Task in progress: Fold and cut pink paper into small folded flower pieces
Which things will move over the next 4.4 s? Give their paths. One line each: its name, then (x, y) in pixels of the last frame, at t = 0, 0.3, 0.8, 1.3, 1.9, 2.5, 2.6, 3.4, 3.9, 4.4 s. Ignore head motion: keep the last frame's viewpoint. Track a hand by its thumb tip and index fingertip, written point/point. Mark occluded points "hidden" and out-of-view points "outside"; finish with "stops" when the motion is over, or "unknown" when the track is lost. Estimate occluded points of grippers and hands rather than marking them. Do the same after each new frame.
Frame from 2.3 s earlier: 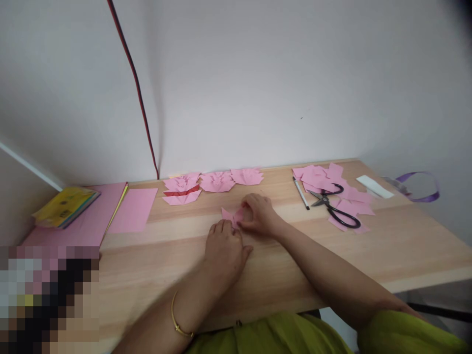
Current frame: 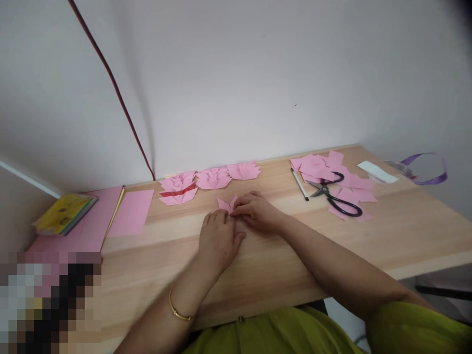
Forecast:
left hand: (241, 231)/(236, 222) (229, 224)/(232, 217) (222, 221)/(226, 214) (227, 221)/(228, 219) (230, 217)/(228, 207) (250, 243)/(234, 204) (249, 241)/(234, 204) (247, 235)/(231, 213) (246, 239)/(233, 224) (249, 242)/(235, 218)
right hand: (241, 215)/(231, 218) (240, 216)/(232, 221) (240, 218)/(232, 222) (240, 218)/(232, 220) (240, 220)/(233, 222) (241, 223)/(234, 222) (241, 223)/(234, 223) (240, 222)/(230, 221) (242, 204)/(236, 203) (240, 209)/(230, 207)

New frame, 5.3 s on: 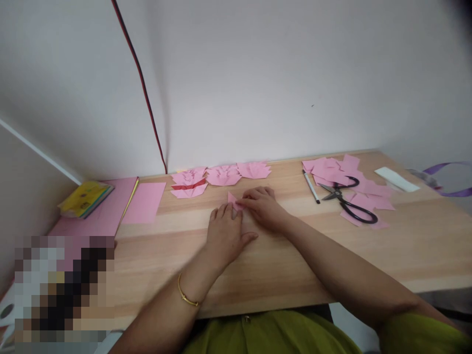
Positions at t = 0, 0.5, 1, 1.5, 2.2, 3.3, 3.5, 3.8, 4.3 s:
left hand: (255, 234)/(241, 212) (255, 234)/(241, 212) (245, 225)/(230, 207) (256, 238)/(245, 199) (251, 228)/(242, 200) (236, 217)/(238, 223) (234, 216)/(238, 220) (236, 218)/(240, 211) (237, 204)/(235, 207)
right hand: (248, 206)/(237, 204) (247, 210)/(236, 210) (246, 213)/(238, 215) (250, 214)/(238, 215) (252, 211)/(240, 212) (245, 210)/(244, 205) (247, 214)/(249, 213) (248, 207)/(248, 208) (255, 191)/(252, 188)

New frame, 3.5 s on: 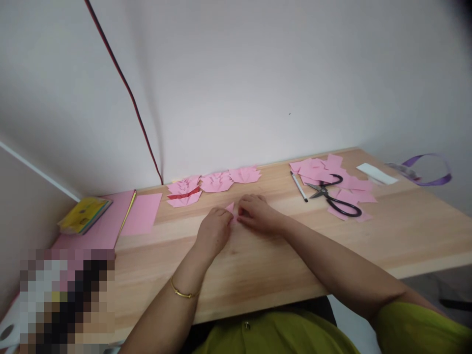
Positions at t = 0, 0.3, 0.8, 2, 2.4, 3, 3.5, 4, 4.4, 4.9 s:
small folded pink paper piece: (233, 211) (235, 210) (229, 202) (233, 208) (233, 208) (231, 206) stops
left hand: (228, 220)/(233, 224) (231, 222)/(234, 215) (230, 208)/(228, 211) (239, 213)/(235, 218) (233, 209)/(234, 215) (237, 213)/(235, 215) (234, 211)/(232, 213) (237, 212)/(235, 215) (237, 212)/(236, 216) (235, 212)/(232, 215)
right hand: (241, 217)/(243, 216) (241, 211)/(241, 212) (244, 194)/(243, 192) (236, 207)/(239, 214) (235, 210)/(239, 215) (236, 207)/(239, 210) (238, 204)/(243, 210) (237, 208)/(237, 212) (236, 207)/(238, 214) (238, 207)/(236, 198)

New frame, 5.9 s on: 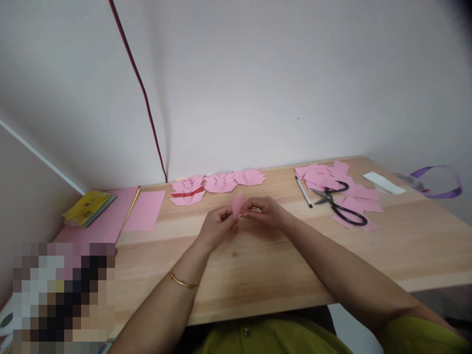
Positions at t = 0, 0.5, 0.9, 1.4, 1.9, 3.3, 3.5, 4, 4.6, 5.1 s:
left hand: (240, 217)/(238, 222) (244, 218)/(240, 222) (241, 217)/(238, 223) (241, 216)/(238, 222) (239, 215)/(236, 222) (242, 224)/(241, 227) stops
right hand: (243, 215)/(242, 215) (244, 213)/(245, 212) (243, 212)/(246, 209) (244, 210)/(246, 206) (241, 213)/(243, 204) (249, 206)/(246, 201) (245, 213)/(247, 213) (245, 210)/(248, 211) (247, 207)/(250, 208) (249, 206)/(252, 208)

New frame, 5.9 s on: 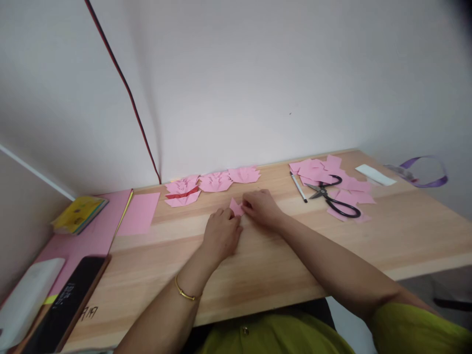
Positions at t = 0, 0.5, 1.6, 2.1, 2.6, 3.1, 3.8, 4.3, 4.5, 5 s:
left hand: (240, 227)/(239, 225) (240, 227)/(239, 225) (240, 227)/(238, 225) (240, 228)/(238, 225) (240, 227)/(238, 225) (240, 228)/(239, 225) (239, 227)/(239, 221) (237, 226)/(235, 219) (236, 223)/(232, 209) (240, 225)/(232, 205)

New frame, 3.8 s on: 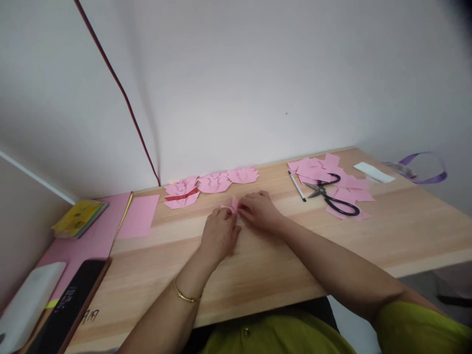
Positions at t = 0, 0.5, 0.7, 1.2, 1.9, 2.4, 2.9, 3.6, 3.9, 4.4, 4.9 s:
left hand: (238, 227)/(237, 222) (236, 227)/(233, 220) (234, 224)/(230, 210) (238, 225)/(230, 206) (226, 218)/(232, 213) (226, 210)/(223, 199) (226, 207)/(226, 209) (229, 211)/(230, 211) (229, 212)/(229, 213) (232, 211)/(232, 217) (232, 210)/(231, 219)
right hand: (241, 209)/(242, 211) (240, 210)/(240, 211) (239, 210)/(240, 211) (239, 210)/(240, 211) (236, 217)/(232, 198) (240, 203)/(241, 204) (234, 210)/(240, 207) (235, 212)/(235, 211) (235, 214)/(236, 215) (236, 212)/(235, 205) (234, 208)/(238, 214)

